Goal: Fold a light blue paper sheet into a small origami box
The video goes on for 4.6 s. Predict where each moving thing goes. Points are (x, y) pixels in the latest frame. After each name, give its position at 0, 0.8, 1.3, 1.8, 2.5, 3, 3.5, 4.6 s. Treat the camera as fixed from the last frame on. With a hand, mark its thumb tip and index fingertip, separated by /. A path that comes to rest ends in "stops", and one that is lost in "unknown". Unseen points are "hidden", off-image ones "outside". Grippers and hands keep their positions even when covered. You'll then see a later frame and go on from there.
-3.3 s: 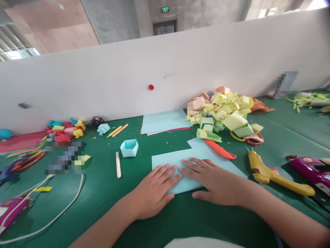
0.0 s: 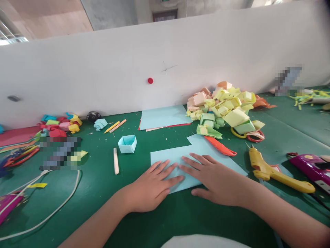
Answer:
left hand: (169, 189)/(184, 178) (169, 189)/(182, 176) (168, 189)/(181, 175) (168, 188)/(183, 173) (168, 189)/(183, 175) (168, 189)/(183, 175) (168, 188)/(182, 175) (146, 191)/(159, 203)
right hand: (193, 191)/(180, 168) (186, 208)/(172, 194) (186, 198)/(177, 196) (194, 192)/(194, 198) (199, 192)/(181, 195) (200, 192)/(183, 197) (204, 189)/(190, 197) (205, 185)/(190, 196)

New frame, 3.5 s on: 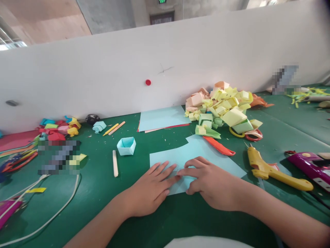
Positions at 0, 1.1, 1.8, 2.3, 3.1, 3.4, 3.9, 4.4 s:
left hand: (167, 190)/(182, 176) (146, 193)/(158, 205) (132, 189)/(145, 206) (161, 186)/(181, 190) (137, 182)/(139, 199) (157, 186)/(176, 189) (163, 196)/(183, 197) (163, 195)/(182, 197)
right hand: (203, 190)/(190, 199) (204, 186)/(190, 198) (205, 188)/(190, 198) (203, 187)/(189, 198) (204, 187)/(190, 198) (202, 186)/(189, 198) (200, 188)/(182, 194) (215, 181)/(206, 194)

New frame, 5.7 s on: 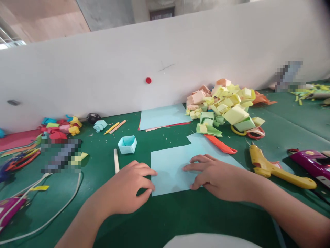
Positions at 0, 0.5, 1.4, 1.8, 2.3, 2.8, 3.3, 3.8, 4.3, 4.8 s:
light blue paper sheet: (177, 167) (177, 167) (173, 160) stops
left hand: (148, 190)/(154, 197) (168, 194)/(175, 192) (155, 185)/(167, 182) (155, 184)/(167, 182) (175, 194)/(182, 179) (151, 185)/(142, 196) (166, 189)/(177, 179) (167, 188)/(179, 180) (166, 187)/(179, 181) (167, 187)/(183, 180)
right hand: (208, 183)/(194, 194) (194, 197)/(181, 194) (190, 190)/(176, 181) (196, 179)/(205, 189) (195, 179)/(204, 189) (197, 177)/(207, 189) (196, 178)/(206, 188) (190, 181)/(180, 182) (213, 175)/(214, 184) (198, 180)/(190, 183)

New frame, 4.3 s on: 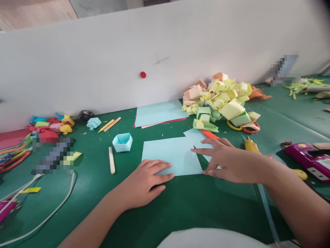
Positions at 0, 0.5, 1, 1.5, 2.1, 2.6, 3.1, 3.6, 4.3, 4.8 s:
light blue paper sheet: (170, 156) (170, 157) (169, 156) (169, 156) (170, 156) (170, 156) (171, 156) (171, 155) (167, 144) (173, 143)
left hand: (162, 185)/(175, 178) (164, 185)/(179, 177) (128, 172)/(143, 182) (149, 178)/(167, 175) (152, 177)/(169, 175) (167, 185)/(176, 179) (145, 169)/(135, 182) (149, 172)/(152, 152) (138, 157)/(151, 155) unknown
right hand: (209, 171)/(210, 180) (194, 177)/(186, 180) (195, 177)/(186, 180) (186, 183)/(171, 179) (202, 175)/(206, 185) (203, 175)/(201, 181) (202, 174)/(203, 182) (195, 165)/(188, 145) (198, 151)/(192, 121) (196, 146)/(194, 133)

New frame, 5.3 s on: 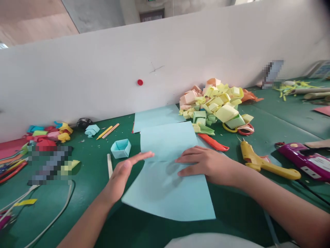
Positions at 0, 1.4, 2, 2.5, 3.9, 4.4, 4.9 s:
light blue paper sheet: (170, 169) (179, 178) stops
orange utility knife: (213, 143) (195, 139) (175, 163) (169, 167) stops
left hand: (133, 161)/(150, 153) (156, 184)/(159, 160) (158, 189)/(156, 156) stops
right hand: (201, 167)/(179, 175) (204, 144)/(193, 139) (181, 165)/(180, 163) (175, 170)/(172, 167) (174, 170)/(168, 167) (175, 169)/(169, 166) (176, 168)/(170, 165)

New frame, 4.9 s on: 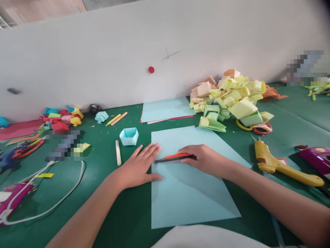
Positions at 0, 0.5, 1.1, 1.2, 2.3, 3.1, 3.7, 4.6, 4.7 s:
orange utility knife: (176, 158) (178, 157) (179, 157) (179, 157) (182, 155) (184, 154) (186, 154) stops
right hand: (182, 160)/(177, 156) (183, 159)/(178, 156) (185, 159)/(179, 156) (185, 159)/(179, 156) (187, 157)/(183, 155) (190, 155)/(185, 154) (191, 155)/(186, 153) (194, 154)/(190, 153) (195, 154)/(190, 153)

